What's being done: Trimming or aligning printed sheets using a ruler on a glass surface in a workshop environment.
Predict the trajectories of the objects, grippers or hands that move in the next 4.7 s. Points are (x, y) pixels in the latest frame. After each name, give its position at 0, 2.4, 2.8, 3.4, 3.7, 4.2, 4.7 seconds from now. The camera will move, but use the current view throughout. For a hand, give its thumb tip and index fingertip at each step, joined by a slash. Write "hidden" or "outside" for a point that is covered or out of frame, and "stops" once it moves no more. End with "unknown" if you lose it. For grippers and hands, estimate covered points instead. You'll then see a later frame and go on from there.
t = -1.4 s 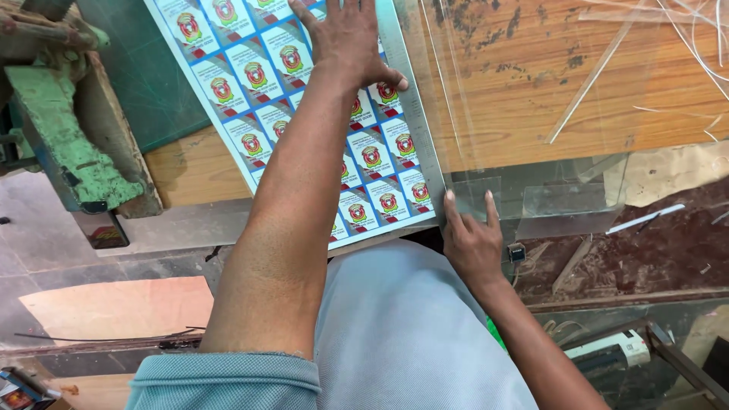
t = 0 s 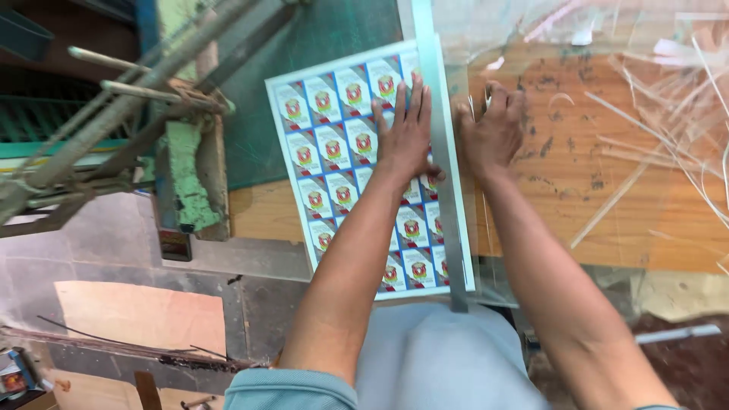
printed sheet of emblem cards: (367, 171) (380, 177) stops
long steel ruler: (439, 142) (387, 125) stops
slim white cutter knife: (487, 98) outside (663, 43) (519, 96) (494, 111) (496, 124) (504, 147)
clear plastic offcut strip: (465, 159) (719, 66) hidden hidden hidden hidden hidden
clear plastic offcut strip: hidden (505, 155) (505, 155) (505, 155) (497, 138) (498, 135) (498, 119)
left hand: (438, 183)/(422, 89) (388, 189)/(376, 159) (390, 193)/(371, 167) (386, 183)/(368, 158) (379, 186)/(370, 158) (390, 184)/(371, 157) (386, 182)/(372, 156)
right hand: (465, 108)/(494, 87) (725, 20)/outside unknown

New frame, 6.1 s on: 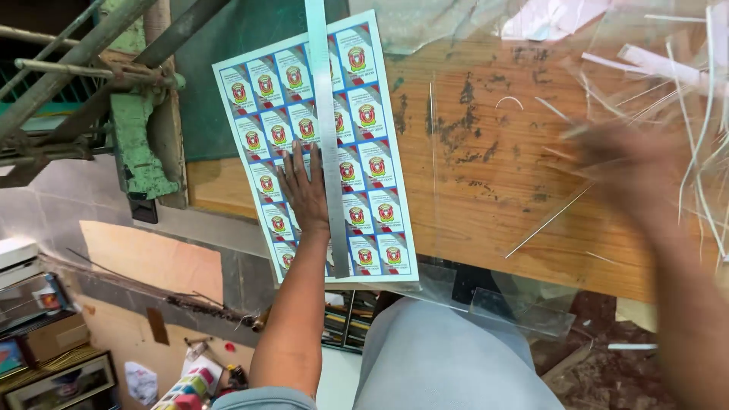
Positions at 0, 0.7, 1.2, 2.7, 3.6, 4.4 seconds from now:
printed sheet of emblem cards: (319, 154) (319, 154) (319, 154) (329, 153) (332, 187) (362, 171)
long steel ruler: (327, 114) (327, 114) (327, 114) (327, 114) (377, 129) (408, 198)
slim white cutter knife: hidden (453, 136) (450, 142) hidden (393, 244) (445, 351)
clear plastic offcut strip: (434, 154) (449, 143) (448, 136) hidden hidden hidden
left hand: (332, 173)/(314, 147) (338, 164)/(325, 137) (339, 163)/(322, 136) (335, 162)/(314, 135) (311, 226)/(284, 189) (358, 230)/(318, 190)
right hand: (582, 156)/(584, 138) (459, 146)/(456, 136) (436, 142)/(452, 133) (657, 193)/(676, 179) (372, 247)/(395, 248) (426, 337)/(437, 319)

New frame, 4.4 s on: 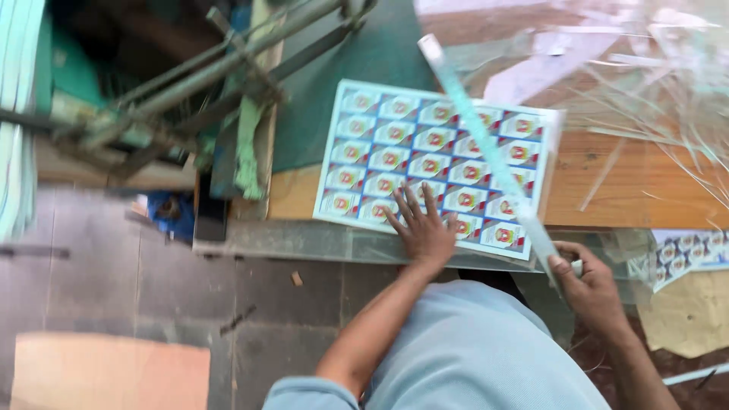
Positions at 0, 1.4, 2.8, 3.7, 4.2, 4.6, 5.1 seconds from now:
printed sheet of emblem cards: (435, 169) (387, 178) stops
long steel ruler: (492, 157) (479, 152) (477, 146) stops
slim white cutter knife: (573, 266) (561, 253) (547, 252) stops
clear plastic offcut strip: (551, 182) (478, 162) stops
left hand: (448, 210)/(409, 183) (494, 166)/(469, 104) (497, 167)/(465, 104) stops
right hand: (552, 259)/(551, 248) (527, 244)/(537, 217) (526, 250)/(531, 216) (525, 252)/(529, 216) (523, 252)/(528, 217) stops

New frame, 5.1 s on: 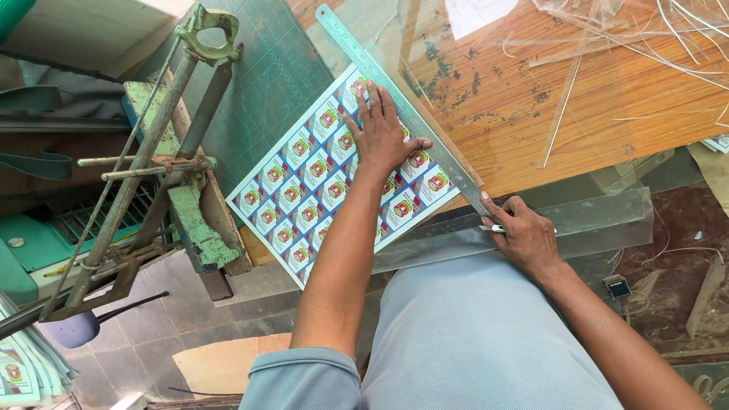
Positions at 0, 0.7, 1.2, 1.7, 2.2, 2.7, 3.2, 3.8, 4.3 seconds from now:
slim white cutter knife: (508, 229) (525, 197) (475, 164) (419, 108) (399, 97) (359, 58) hidden hidden hidden
right hand: (485, 227)/(479, 194) (503, 199)/(514, 171) (456, 144)/(452, 139) (420, 112)/(413, 97) (400, 101)/(392, 82) (370, 71)/(361, 54) (370, 75)/(360, 52) (400, 100)/(389, 82) (435, 154)/(423, 130)

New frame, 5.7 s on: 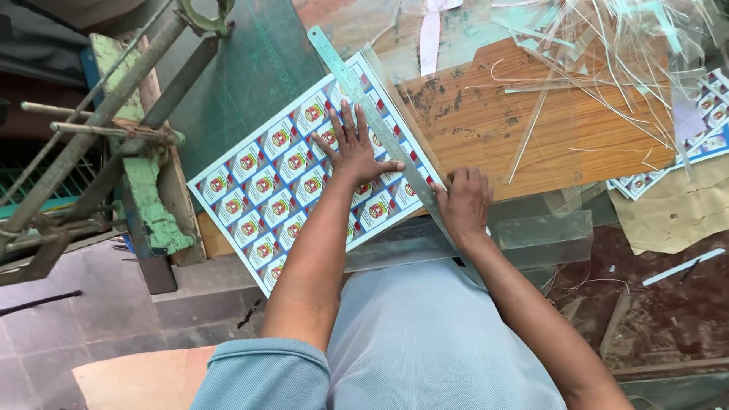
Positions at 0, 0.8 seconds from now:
clear plastic offcut strip: (412, 120) (497, 57)
right hand: (435, 186)/(451, 178) (535, 107)/(546, 107)

